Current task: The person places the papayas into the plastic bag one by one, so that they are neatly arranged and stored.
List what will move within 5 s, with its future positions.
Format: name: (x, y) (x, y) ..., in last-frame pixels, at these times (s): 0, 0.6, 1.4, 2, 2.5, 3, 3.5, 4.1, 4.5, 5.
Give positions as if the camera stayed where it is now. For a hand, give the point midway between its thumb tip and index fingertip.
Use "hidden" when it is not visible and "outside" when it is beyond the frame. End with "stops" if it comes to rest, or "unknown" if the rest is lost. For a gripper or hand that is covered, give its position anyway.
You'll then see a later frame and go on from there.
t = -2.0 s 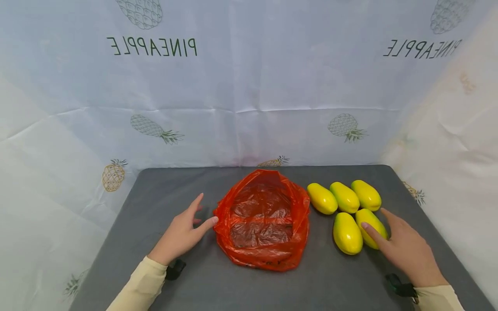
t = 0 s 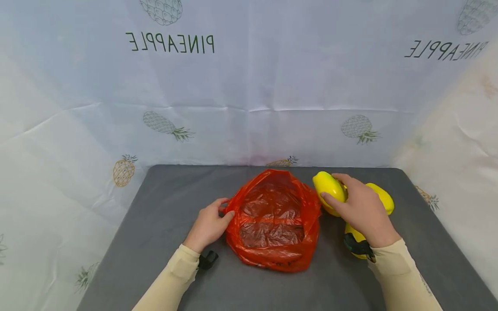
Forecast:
yellow papaya: (331, 190) (279, 191) (257, 196) (255, 197) (254, 198) (257, 201) stops
right hand: (329, 187) (276, 190) (253, 196) (251, 196) (251, 196) (263, 193) (330, 211) (355, 229) stops

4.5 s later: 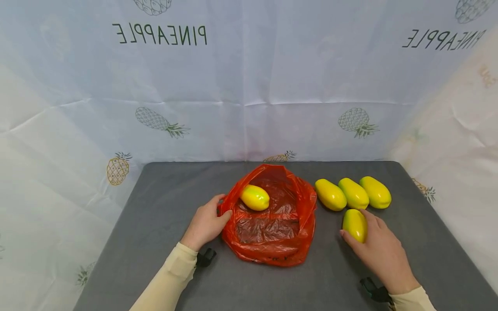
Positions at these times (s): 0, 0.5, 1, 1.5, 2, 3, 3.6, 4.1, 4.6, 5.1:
yellow papaya: (356, 227) (355, 227) (355, 229) (349, 215) (313, 197) (250, 214) (246, 221) stops
right hand: (354, 223) (356, 224) (356, 226) (348, 214) (312, 194) (247, 216) (241, 224) stops

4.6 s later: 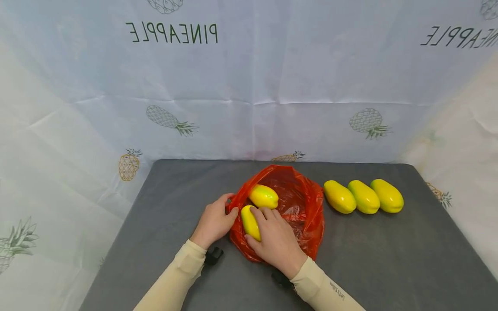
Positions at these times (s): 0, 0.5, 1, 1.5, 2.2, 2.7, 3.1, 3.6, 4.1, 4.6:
yellow papaya: (387, 195) (387, 195) (387, 195) (387, 195) (387, 195) (387, 195) (387, 195) (387, 195) (389, 195) (395, 186)
right hand: (247, 225) (248, 226) (248, 227) (248, 227) (301, 193) (390, 181) (392, 184) (392, 187) (395, 188) (399, 178)

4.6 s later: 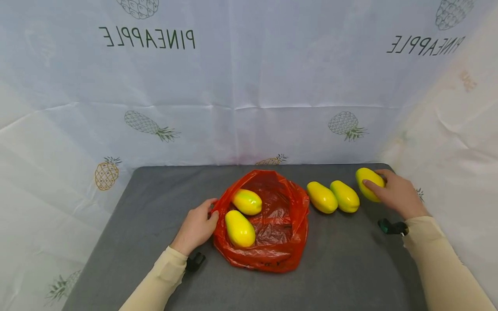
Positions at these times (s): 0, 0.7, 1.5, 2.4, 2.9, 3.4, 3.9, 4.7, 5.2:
yellow papaya: (371, 185) (327, 166) (273, 187) (262, 191) (259, 190) (261, 189) (265, 192) stops
right hand: (375, 177) (326, 161) (271, 184) (261, 188) (260, 189) (261, 189) (265, 189) (332, 182) (353, 185)

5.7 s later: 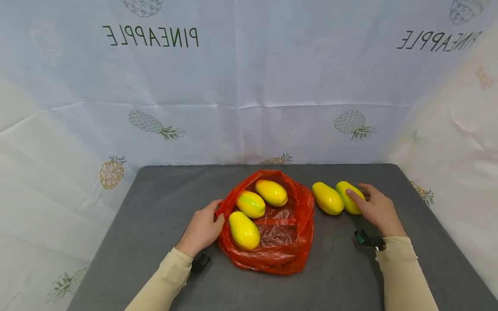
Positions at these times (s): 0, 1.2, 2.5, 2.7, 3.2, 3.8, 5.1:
yellow papaya: (351, 197) (351, 197) (359, 195) (361, 193) (364, 191) (348, 189) (279, 214)
right hand: (358, 189) (356, 191) (365, 188) (367, 187) (368, 184) (351, 183) (275, 211)

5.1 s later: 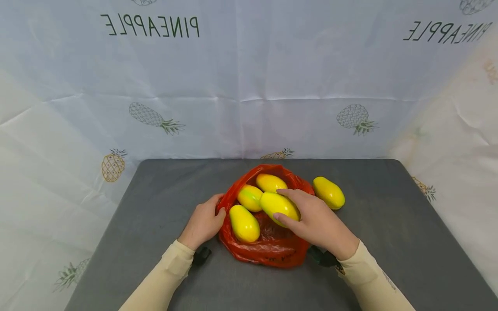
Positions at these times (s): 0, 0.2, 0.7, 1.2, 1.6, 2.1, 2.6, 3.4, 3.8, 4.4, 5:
yellow papaya: (280, 209) (279, 217) (280, 227) (277, 230) stops
right hand: (276, 206) (273, 216) (274, 227) (272, 232) (273, 233) (272, 235) (273, 232) (321, 179) (326, 182) (325, 185) (325, 188)

